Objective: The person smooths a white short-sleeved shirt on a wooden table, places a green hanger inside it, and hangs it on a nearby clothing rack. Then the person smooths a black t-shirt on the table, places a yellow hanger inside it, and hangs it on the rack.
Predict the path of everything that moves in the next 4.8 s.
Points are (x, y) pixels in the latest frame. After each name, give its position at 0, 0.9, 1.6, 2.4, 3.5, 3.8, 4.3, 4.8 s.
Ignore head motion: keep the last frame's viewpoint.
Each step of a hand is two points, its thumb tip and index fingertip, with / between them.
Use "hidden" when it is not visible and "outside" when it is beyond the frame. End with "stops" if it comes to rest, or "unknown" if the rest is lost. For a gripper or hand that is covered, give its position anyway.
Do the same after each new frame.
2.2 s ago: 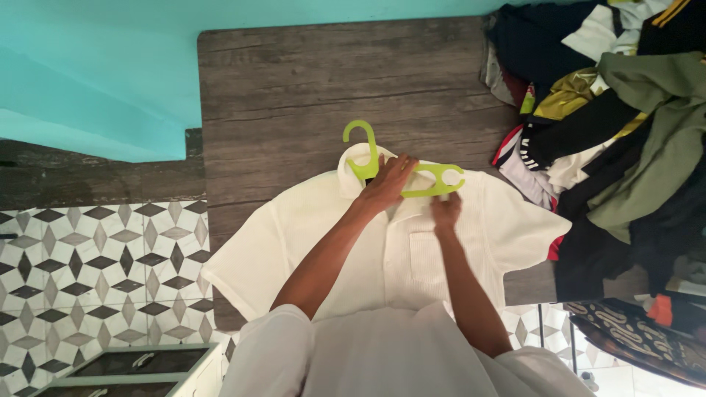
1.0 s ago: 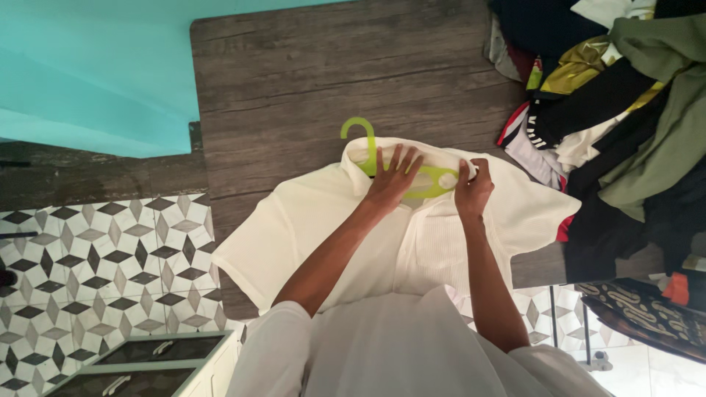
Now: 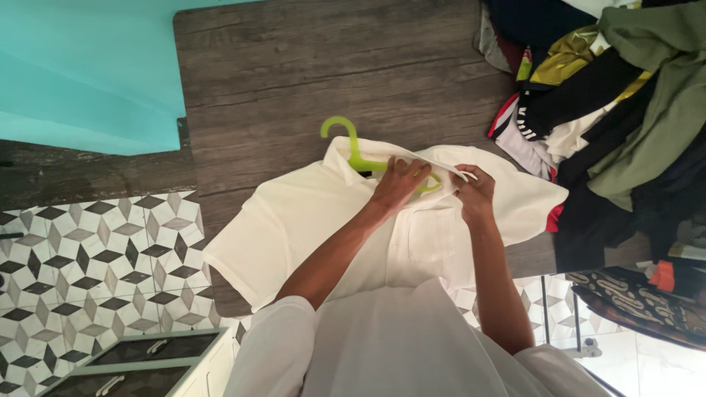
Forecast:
green plastic hanger: (359, 163) (369, 172) (356, 157) (386, 166) (380, 176) stops
left hand: (409, 189)/(427, 168) (405, 189)/(416, 168) (397, 184)/(413, 171) (383, 152)/(351, 139) (338, 151)/(341, 157) (339, 154)/(337, 167) (345, 169)/(339, 165) (339, 166)/(336, 167)
right hand: (451, 175)/(456, 170) (436, 157)/(441, 151) (434, 169)/(440, 166) (420, 165)/(423, 157) (421, 142)/(422, 146) (427, 144)/(427, 147) (411, 164)/(415, 145) (416, 160)/(423, 157)

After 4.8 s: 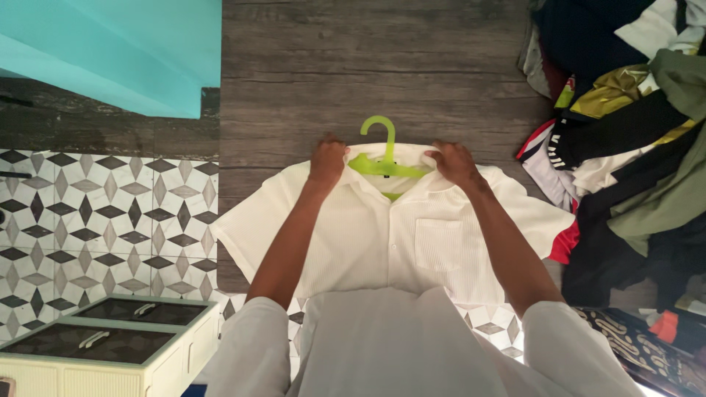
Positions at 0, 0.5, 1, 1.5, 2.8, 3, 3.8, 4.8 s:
white short-sleeved shirt: (390, 234) (384, 228) (382, 222) (381, 219) (395, 213) (397, 213) (394, 215) (396, 208)
green plastic hanger: (388, 167) (378, 156) (377, 153) (377, 153) (400, 129) stops
left hand: (348, 148)/(345, 149) (357, 148)/(352, 129) (342, 139)/(341, 137) (343, 131)/(342, 127) (292, 156)/(291, 157) (308, 147)/(306, 147) (362, 144)/(352, 149) (394, 150)/(401, 158)
right hand: (426, 152)/(433, 150) (412, 143)/(409, 138) (499, 191)/(519, 177) (542, 217)/(567, 209) (401, 91)/(399, 86) (404, 90)/(401, 85) (452, 134)/(464, 126) (425, 156)/(428, 158)

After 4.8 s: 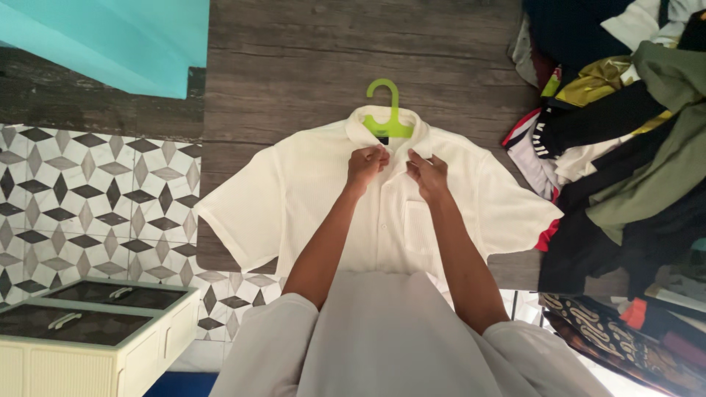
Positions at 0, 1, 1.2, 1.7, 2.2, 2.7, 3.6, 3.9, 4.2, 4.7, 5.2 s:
white short-sleeved shirt: (382, 204) (363, 191) (360, 183) (363, 192) (371, 182) (374, 148) (366, 101) (366, 101) (328, 129) (312, 162) (311, 158)
green plastic hanger: (392, 127) (392, 127) (392, 127) (392, 127) (390, 68) outside (387, 37) stops
left hand: (381, 146)/(387, 154) (305, 149)/(297, 141) (244, 167)/(227, 153) (249, 187)/(231, 173) (321, 140)/(307, 118) (315, 77)/(301, 54) (315, 122)/(301, 103) (270, 206)/(242, 209) (241, 231)/(233, 237) (222, 263)/(237, 260) (256, 252)/(247, 249)
right hand: (411, 153)/(414, 155) (489, 185)/(506, 165) (500, 197)/(517, 187) (524, 202)/(543, 195) (413, 155)/(429, 133) (413, 90)/(426, 64) (453, 132)/(474, 112) (441, 213)/(465, 203) (430, 229)/(438, 231) (414, 282)/(421, 264) (411, 260)/(416, 266)

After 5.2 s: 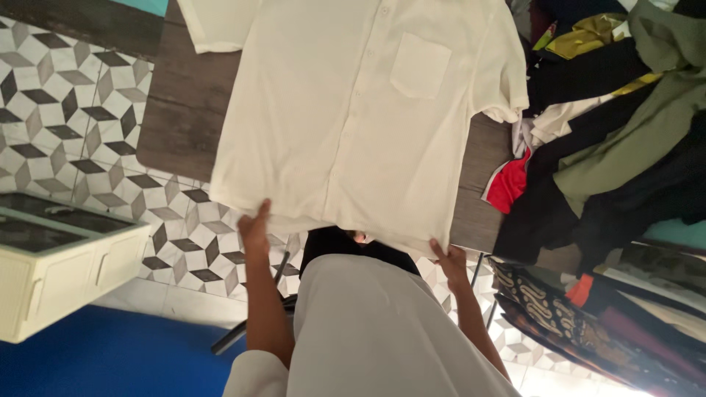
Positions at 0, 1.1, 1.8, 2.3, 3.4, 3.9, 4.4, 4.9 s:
white short-sleeved shirt: (347, 110) (382, 99) (417, 125) (417, 125) (413, 123) (417, 120) (418, 116) (414, 122)
left hand: (267, 202)/(256, 198) (351, 218)/(343, 214) (416, 127)/(411, 104) (416, 125)/(414, 100) (415, 120)/(413, 95) stops
right hand: (429, 240)/(430, 248) (427, 234)/(429, 228) (444, 170)/(444, 167) (456, 56)/(477, 34) (489, 15)/(492, 22) outside/(498, 3) outside (469, 32)/(484, 25)

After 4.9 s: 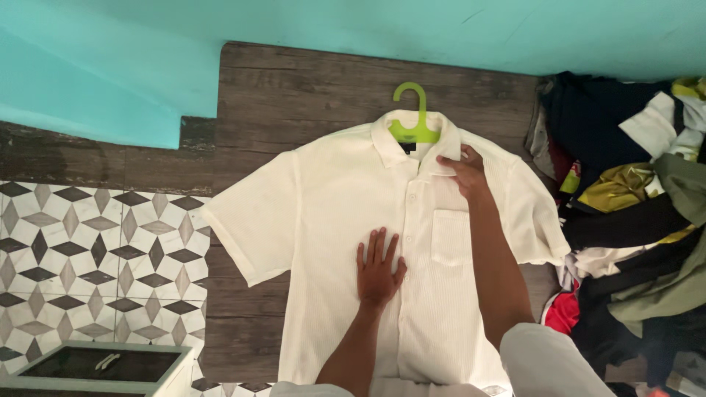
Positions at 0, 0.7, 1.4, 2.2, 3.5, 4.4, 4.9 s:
white short-sleeved shirt: (404, 248) (402, 246) (399, 229) (413, 291) outside outside outside
green plastic hanger: (419, 131) (419, 131) (400, 121) (438, 180) (579, 339) outside outside
left hand: (401, 259)/(395, 235) (398, 255)/(393, 233) (396, 244)/(389, 224) (373, 220)/(364, 205) (494, 333)/(510, 336) (532, 387)/(520, 358) outside
right hand: (438, 159)/(451, 146) (418, 168)/(425, 163) (402, 109)/(412, 98) (447, 181)/(459, 176) outside outside outside

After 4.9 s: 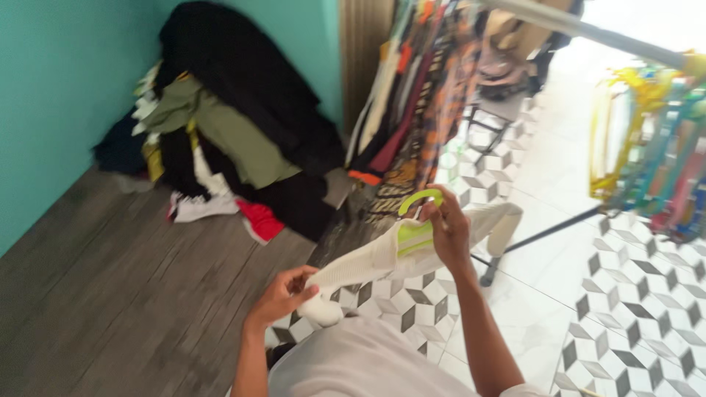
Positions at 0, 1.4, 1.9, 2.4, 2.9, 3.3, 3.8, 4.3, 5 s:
white short-sleeved shirt: (386, 256) (469, 211) (474, 171) (492, 151) (503, 125) (521, 111) (515, 146) (531, 123) (494, 132)
green plastic hanger: (417, 229) (524, 150) (553, 106) (561, 77) (577, 45) (576, 41) (565, 50) (572, 36) (517, 39)
left hand: (318, 291)/(322, 279) (536, 138)/(540, 128) (573, 60)/(586, 34) (571, 39)/(568, 33) (574, 41)/(582, 13) (576, 34)/outside (579, 31)/(588, 10) (592, 31)/(585, 10) (527, 33)/outside
right hand: (431, 205)/(433, 186) (532, 132)/(534, 124) (560, 94)/(567, 80) (572, 64)/(580, 48) (588, 33)/(593, 24) (592, 23)/(583, 17) (563, 55)/(566, 45) (608, 44)/(608, 41) (568, 56)/(584, 23)

